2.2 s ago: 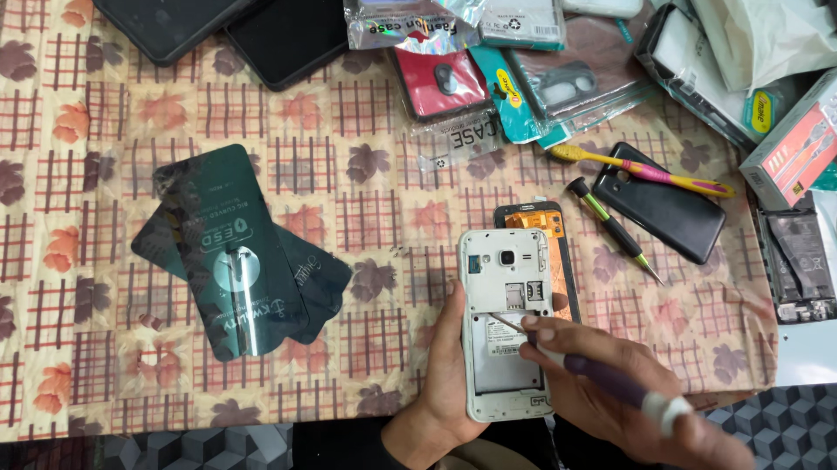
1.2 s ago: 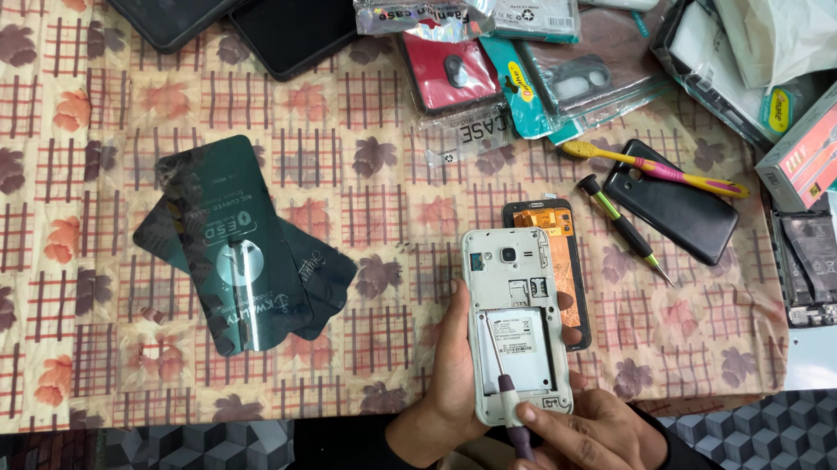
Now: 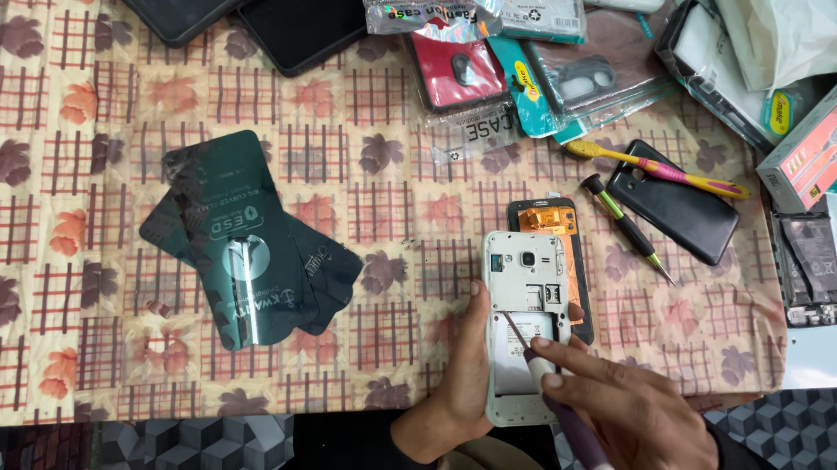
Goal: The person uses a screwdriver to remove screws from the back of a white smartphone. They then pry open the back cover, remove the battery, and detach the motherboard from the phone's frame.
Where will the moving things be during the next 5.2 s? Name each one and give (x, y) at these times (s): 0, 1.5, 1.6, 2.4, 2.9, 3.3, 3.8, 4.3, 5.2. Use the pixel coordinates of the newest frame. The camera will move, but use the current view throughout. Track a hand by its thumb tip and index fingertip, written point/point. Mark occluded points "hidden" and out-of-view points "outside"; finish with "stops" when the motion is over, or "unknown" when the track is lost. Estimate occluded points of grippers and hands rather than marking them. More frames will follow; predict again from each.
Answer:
white smartphone body: (527, 328) (522, 322) (522, 321) (521, 321) (525, 326) (534, 329) (535, 333) (549, 351) (534, 324)
purple and white screwdriver: (551, 388) (587, 391) (574, 393) (546, 394) (578, 378) (578, 383) (670, 320) (685, 219) (607, 448)
left hand: (473, 283)/(560, 285) (461, 282)/(553, 272) (461, 280)/(554, 271) (460, 283)/(557, 280) (469, 284)/(561, 289) (478, 286)/(566, 292) (488, 297)/(568, 291) (547, 364)/(540, 249) (556, 319)/(526, 277)
right hand: (567, 422)/(573, 386) (588, 407)/(593, 392) (575, 411)/(585, 400) (567, 414)/(548, 399) (578, 422)/(580, 415) (594, 430)/(566, 402) (707, 319)/(711, 304) (749, 223)/(807, 151) (612, 432)/(606, 442)

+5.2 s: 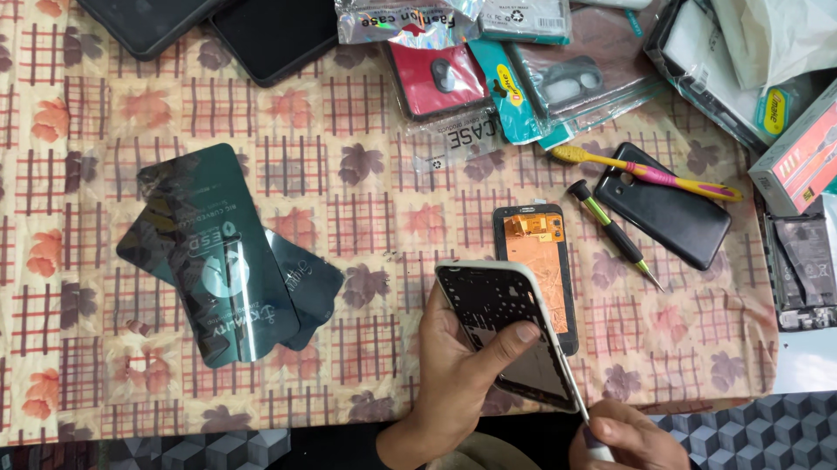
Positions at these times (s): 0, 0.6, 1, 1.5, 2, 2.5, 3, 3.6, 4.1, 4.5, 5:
white smartphone body: (510, 333) (508, 332) (510, 326) (508, 329) (511, 325) (516, 327) (514, 324) (523, 328) (518, 324) (518, 328) (542, 350)
purple and white screwdriver: (595, 444) (590, 431) (574, 422) (679, 372) (634, 415) (592, 414) (630, 390) (599, 402) (599, 387) (666, 377) (675, 355)
left hand: (531, 327)/(503, 284) (526, 320)/(500, 285) (521, 313)/(500, 282) (505, 305)/(492, 273) (512, 310)/(495, 277) (517, 314)/(495, 282) (511, 305)/(499, 275) (517, 310)/(503, 279) (513, 311)/(500, 279) (513, 310)/(502, 273) (539, 324)/(529, 279)
right hand: (599, 429)/(594, 438) (567, 435)/(576, 434) (549, 433)/(572, 430) (703, 380)/(791, 401) (666, 445)/(654, 414) (579, 437)/(603, 428) (641, 449)/(641, 429) (582, 437)/(602, 438) (588, 426)/(612, 426) (693, 388)/(740, 389) (703, 375)/(815, 388)

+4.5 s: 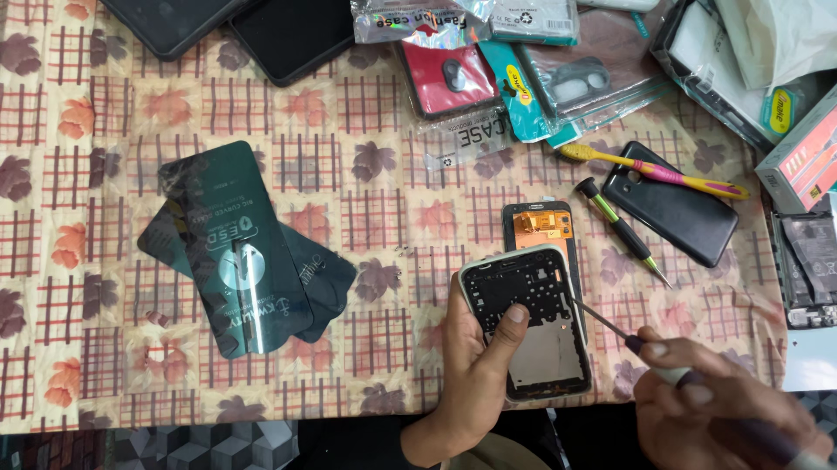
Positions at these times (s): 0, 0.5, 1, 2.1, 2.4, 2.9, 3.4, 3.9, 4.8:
white smartphone body: (526, 322) (549, 344) (528, 345) (502, 350) (507, 347) (502, 354) (502, 355) (507, 353) (497, 350)
purple and white screwdriver: (675, 372) (683, 350) (622, 448) (659, 406) (654, 415) (535, 406) (536, 413) (537, 409) (523, 400)
left hand: (521, 304)/(510, 269) (546, 317)/(536, 274) (526, 324)/(484, 241) (478, 304)/(504, 215) (484, 299)/(496, 208) (478, 298)/(492, 219) (474, 297)/(492, 224) (478, 295)/(503, 231) (475, 292)/(500, 231)
right hand: (702, 383)/(750, 383) (712, 369)/(826, 382) (591, 443)/(617, 425) (831, 453)/(620, 405) (642, 449)/(662, 363) (539, 447)/(535, 451) (534, 453)/(530, 460) (543, 441)/(532, 443) (540, 449)/(516, 449)

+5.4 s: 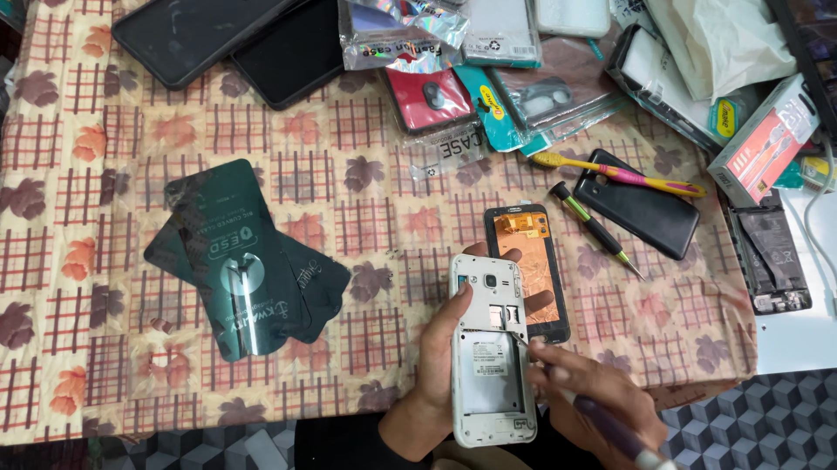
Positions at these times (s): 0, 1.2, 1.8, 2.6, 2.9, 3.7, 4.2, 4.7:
white smartphone body: (492, 350) (496, 351) (491, 331) (509, 332) (534, 333) (499, 322) (487, 322) (483, 331)
purple and white screwdriver: (585, 405) (542, 397) (598, 311) (562, 348) (574, 359) (535, 348) (517, 336) (515, 452)
left hand: (462, 286)/(491, 245) (461, 282)/(490, 246) (450, 274)/(469, 227) (512, 367)/(523, 264) (538, 426)/(543, 307) (512, 371)/(498, 265) (489, 332)/(493, 250) (428, 274)/(469, 221)
right hand: (580, 415)/(560, 381) (551, 408)/(525, 372) (566, 351)/(650, 254) (537, 385)/(613, 292) (550, 398)/(630, 315) (511, 388)/(572, 298) (511, 371)/(537, 263) (506, 467)/(537, 450)

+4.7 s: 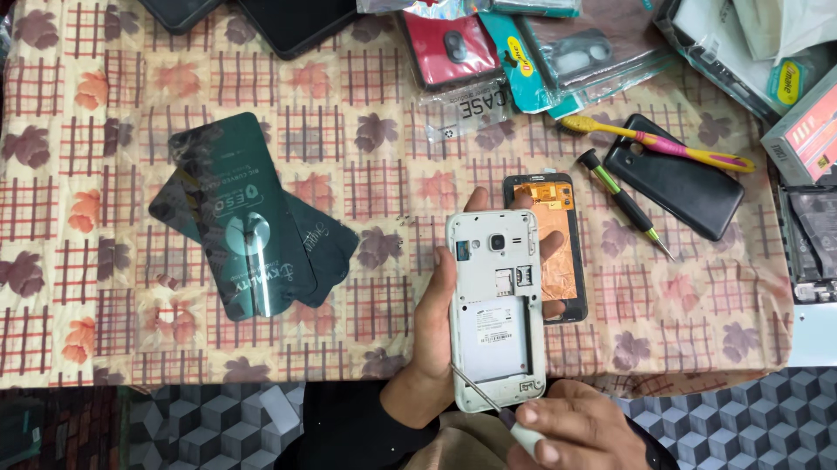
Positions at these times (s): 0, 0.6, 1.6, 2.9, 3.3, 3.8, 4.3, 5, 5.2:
white smartphone body: (496, 309) (499, 312) (504, 314) (500, 331) (549, 350) (495, 318) (523, 332) (486, 333) (473, 330)
purple and white screwdriver: (521, 431) (525, 390) (499, 384) (522, 393) (647, 412) (684, 337) (588, 363) (575, 402) (554, 409)
left hand: (439, 246)/(487, 188) (449, 243)/(501, 194) (458, 244)/(527, 215) (478, 249)/(540, 236) (492, 264)/(544, 237) (478, 267)/(518, 215) (518, 305)/(492, 225) (460, 277)/(447, 220) (446, 252)/(470, 211)
right hand: (511, 443)/(545, 432) (514, 403)/(548, 412) (503, 412)/(501, 430) (540, 436)/(548, 428) (697, 462)/(693, 446) (728, 375)/(823, 326) (552, 368)/(558, 333) (533, 399)/(520, 380) (509, 434)/(504, 398)

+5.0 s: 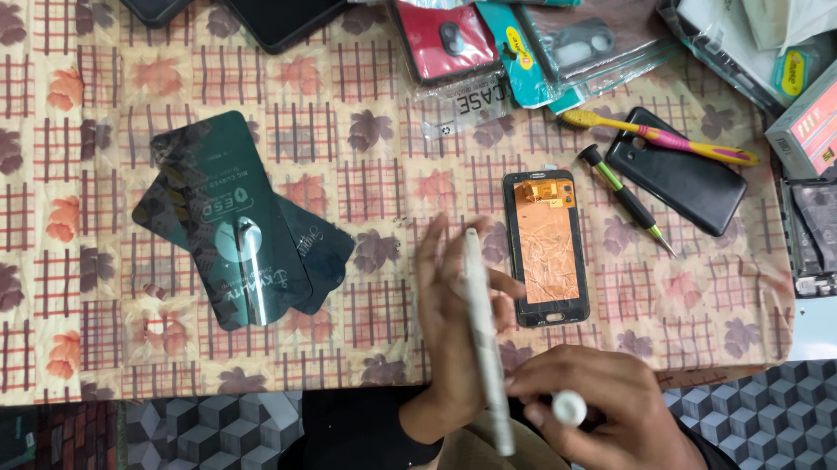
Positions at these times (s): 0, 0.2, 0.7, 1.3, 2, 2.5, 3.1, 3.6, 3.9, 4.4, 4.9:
white smartphone body: (487, 339) (473, 335) (507, 299) (510, 294) (513, 304) (506, 294) (500, 287) (494, 298) (503, 299) (501, 309) (503, 307)
purple and white screwdriver: (579, 411) (557, 419) (571, 391) (590, 374) (621, 337) (606, 343) (642, 336) (629, 354) (634, 348) (649, 349) (715, 417)
left hand: (460, 282)/(446, 221) (445, 253)/(470, 211) (460, 250)/(540, 224) (444, 253)/(545, 242) (410, 261)/(521, 240) (497, 349)/(449, 230) (469, 335)/(439, 233) (519, 334)/(442, 247) (521, 331)/(451, 258) (511, 353)/(446, 254) (519, 353)/(440, 254)
right hand: (536, 408)/(522, 388) (511, 443)/(505, 407) (504, 409)/(521, 366) (510, 372)/(521, 341) (570, 357)/(529, 317) (525, 351)/(526, 312) (578, 325)/(561, 302) (550, 328)/(552, 298) (559, 326)/(564, 304) (584, 327)/(583, 312) (678, 387)/(652, 349)

